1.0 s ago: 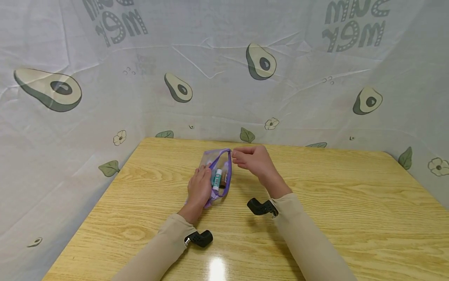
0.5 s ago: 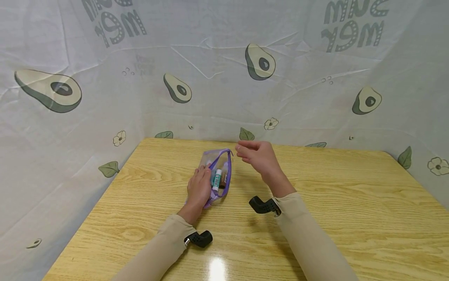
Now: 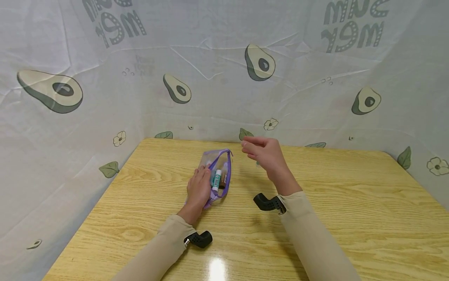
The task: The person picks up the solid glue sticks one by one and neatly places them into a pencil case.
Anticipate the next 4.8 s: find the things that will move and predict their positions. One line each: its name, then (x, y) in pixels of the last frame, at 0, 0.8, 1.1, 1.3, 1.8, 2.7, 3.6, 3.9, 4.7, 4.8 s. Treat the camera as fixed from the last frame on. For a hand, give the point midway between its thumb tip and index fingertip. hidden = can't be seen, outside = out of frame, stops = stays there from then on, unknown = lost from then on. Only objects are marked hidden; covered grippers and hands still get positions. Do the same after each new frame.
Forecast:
right hand: (248, 141) (276, 132) (283, 129) (284, 128) (279, 132) (268, 148) (263, 155) stops

